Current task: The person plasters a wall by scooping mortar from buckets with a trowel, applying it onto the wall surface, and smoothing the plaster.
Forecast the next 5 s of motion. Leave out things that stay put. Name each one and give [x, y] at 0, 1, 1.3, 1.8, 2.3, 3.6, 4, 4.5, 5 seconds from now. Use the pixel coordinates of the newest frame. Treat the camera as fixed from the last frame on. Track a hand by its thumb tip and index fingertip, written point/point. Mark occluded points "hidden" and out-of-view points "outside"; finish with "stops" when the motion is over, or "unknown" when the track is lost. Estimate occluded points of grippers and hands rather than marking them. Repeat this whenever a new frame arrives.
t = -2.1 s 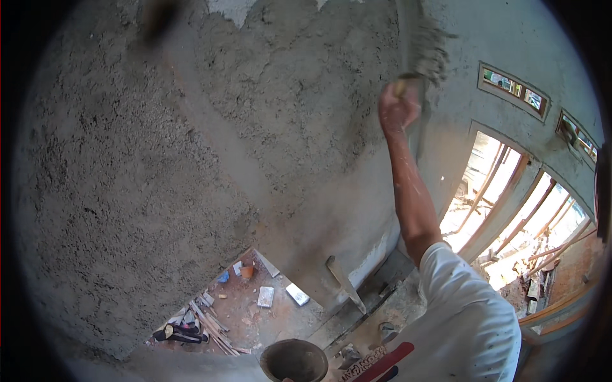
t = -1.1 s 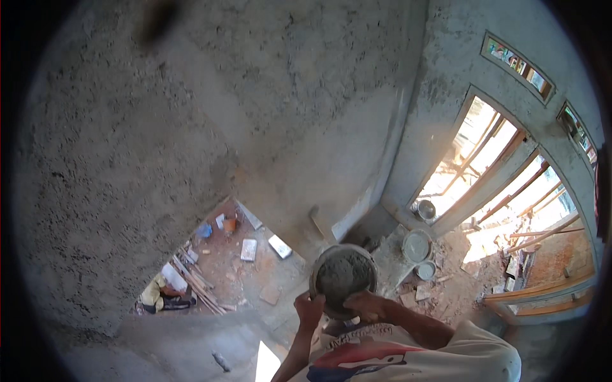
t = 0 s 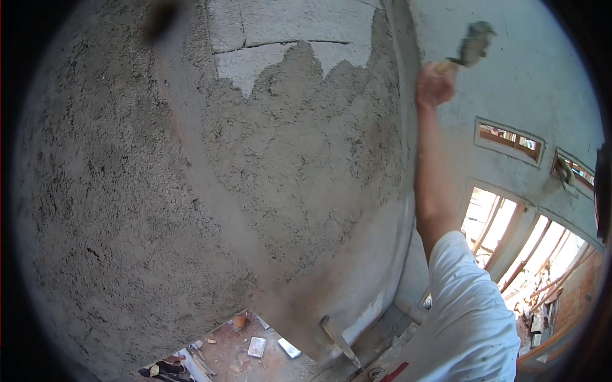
wooden-handled steel trowel: [463, 59] [377, 357] [362, 362] [445, 183] [447, 55] [363, 363] [347, 380] [338, 354] [470, 68]
mortar-coated bucket with wire handle: [318, 380] [366, 343] [356, 348] [310, 374] [291, 380] [339, 366] [341, 365] [328, 359] [298, 369]
left hand: outside [346, 356]/[342, 353] [333, 365]/[332, 366] outside outside [321, 376]/[318, 373] outside/[317, 377] [314, 377]/[313, 376] outside
right hand: [433, 64]/[442, 65] [377, 359]/[382, 363] [369, 360]/[365, 367] [442, 190]/[433, 180] [399, 65]/[404, 69] [370, 371]/[367, 368] [350, 381]/outside [353, 350]/[341, 354] [443, 70]/[446, 73]

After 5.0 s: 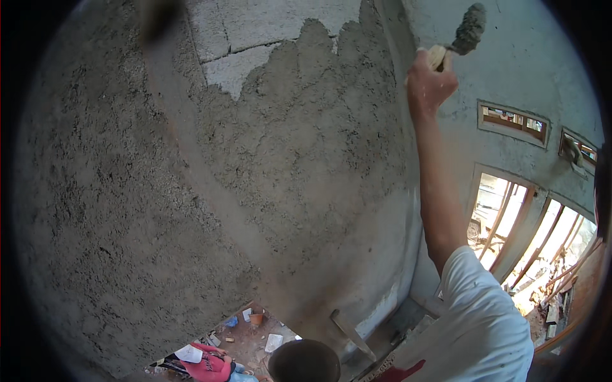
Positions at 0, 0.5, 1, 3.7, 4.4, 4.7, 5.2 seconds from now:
wooden-handled steel trowel: [453, 48] [327, 238] [375, 331] [371, 326] [336, 320] [413, 130] [474, 16]
mortar-coated bucket with wire handle: [304, 363] [315, 357] [365, 334] [349, 317] [314, 337] [304, 345] [339, 326]
left hand: outside [303, 374]/[303, 377] [348, 343]/[344, 342] [328, 321]/[329, 311] [293, 349]/[292, 349] [283, 358]/[283, 358] [288, 370]/[289, 373]
right hand: [424, 53]/[430, 56] [337, 254]/[334, 237] [381, 341]/[382, 337] [374, 327]/[374, 332] [353, 323]/[340, 323] [413, 144]/[404, 137] [449, 15]/[458, 14]

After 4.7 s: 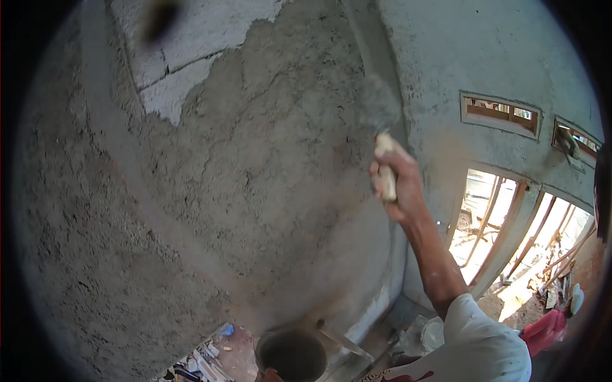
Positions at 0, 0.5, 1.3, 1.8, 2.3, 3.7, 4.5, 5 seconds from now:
wooden-handled steel trowel: [382, 136] outside [386, 310] [384, 313] [383, 285] [387, 307] [404, 270] [395, 221]
mortar-coated bucket with wire handle: [291, 356] [323, 338] [381, 294] [385, 297] [366, 298] [379, 289] [401, 249] [357, 290]
left hand: [271, 370]/[271, 369] outside [365, 296]/[362, 297] [363, 303]/[362, 300] [342, 306]/[338, 306] [359, 293]/[357, 288] [379, 259]/[379, 256] [333, 303]/[329, 307]
right hand: [383, 153]/[373, 143] outside [397, 318]/[397, 313] [391, 319]/[385, 322] [395, 291]/[384, 289] [396, 316]/[388, 310] [415, 270]/[408, 277] [409, 228]/[394, 227]

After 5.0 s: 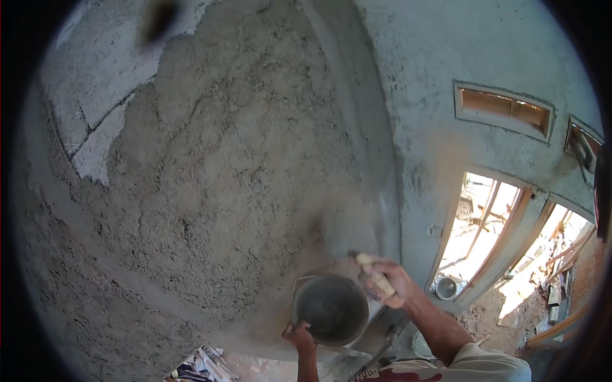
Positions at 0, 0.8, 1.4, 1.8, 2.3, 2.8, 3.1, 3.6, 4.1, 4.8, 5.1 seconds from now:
wooden-handled steel trowel: [356, 255] [288, 175] [354, 302] [349, 323] [341, 308] [344, 308] [348, 300] [334, 338] [395, 260] [291, 366] [316, 360]
mortar-coated bucket with wire handle: [330, 309] [297, 350] [340, 307] [333, 306] [322, 315] [319, 315] [316, 316] [340, 314] [295, 362] outside [302, 345]
left hand: [304, 323]/[301, 327] [273, 363]/[281, 365] [315, 311]/[315, 304] [308, 310]/[309, 305] [302, 320]/[302, 312] [300, 324]/[299, 315] [302, 323]/[303, 314] [316, 332]/[316, 328] [272, 371]/[269, 367] outside [281, 355]/[278, 348]
right hand: [372, 266]/[356, 261] [306, 196]/[304, 181] [375, 328]/[360, 312] [363, 329]/[346, 311] [351, 331]/[356, 323] [343, 334]/[350, 322] [350, 317]/[360, 313] [350, 342]/[339, 344] [391, 276]/[385, 260] [301, 375]/[294, 364] [332, 372]/[326, 364]

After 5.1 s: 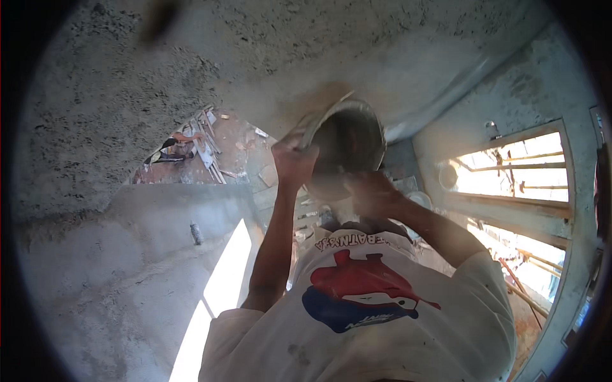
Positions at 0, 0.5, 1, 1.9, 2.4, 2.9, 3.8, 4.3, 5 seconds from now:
wooden-handled steel trowel: [342, 174] [375, 158] [413, 150] [378, 174] [586, 172] [446, 206] [423, 255] [373, 302] [318, 305]
mortar-coated bucket with wire handle: [341, 147] [374, 135] [368, 125] [357, 134] [272, 209] [278, 300] [285, 197] [348, 188] [391, 254]
left hand: [309, 150]/[309, 139] [338, 127]/[342, 121] [341, 122]/[346, 112] [333, 136]/[332, 126] [237, 219]/[234, 213] [256, 310]/[264, 311] [252, 207]/[252, 208] [354, 195]/[349, 194] [421, 260]/[417, 257]
right hand: [352, 198]/[351, 184] [378, 180]/[380, 156] [399, 186]/[403, 180] [401, 189]/[377, 184] [540, 126]/[549, 126] [442, 222]/[448, 218] [409, 264]/[414, 264] [362, 301]/[363, 302] [311, 304]/[305, 305]

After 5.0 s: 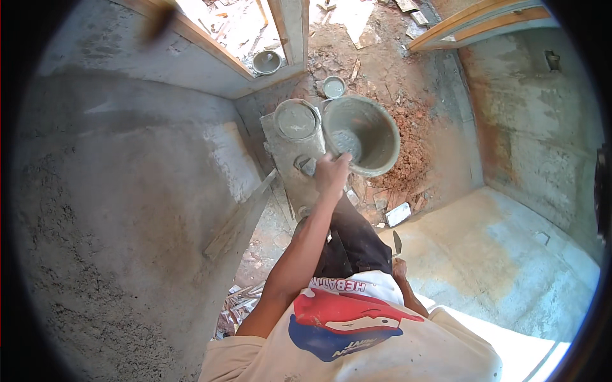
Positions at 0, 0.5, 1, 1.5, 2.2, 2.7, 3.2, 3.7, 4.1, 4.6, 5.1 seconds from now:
wooden-handled steel trowel: [397, 250] [409, 232] [357, 155] [321, 131] [323, 126] [323, 126] [280, 165] outside hidden [233, 288] [337, 156]
mortar-coated bucket with wire handle: [360, 136] [362, 41] [330, 48] stops
left hand: [349, 156]/[346, 157] [326, 110]/[316, 110] [277, 256]/[279, 257] [312, 228]/[317, 229] [316, 248]/[319, 249] [314, 244]/[319, 245] [304, 254]/[305, 257] [283, 298]/[282, 294] [306, 291]/[307, 290] [302, 298]/[303, 295] [305, 306]/[309, 304]
right hand: [392, 260]/[393, 263] [396, 242]/[399, 246] [360, 167]/[364, 168] [330, 140]/[334, 146] [322, 129]/[327, 133] [326, 136]/[331, 139] [285, 184]/[286, 184] outside/[101, 373] unknown

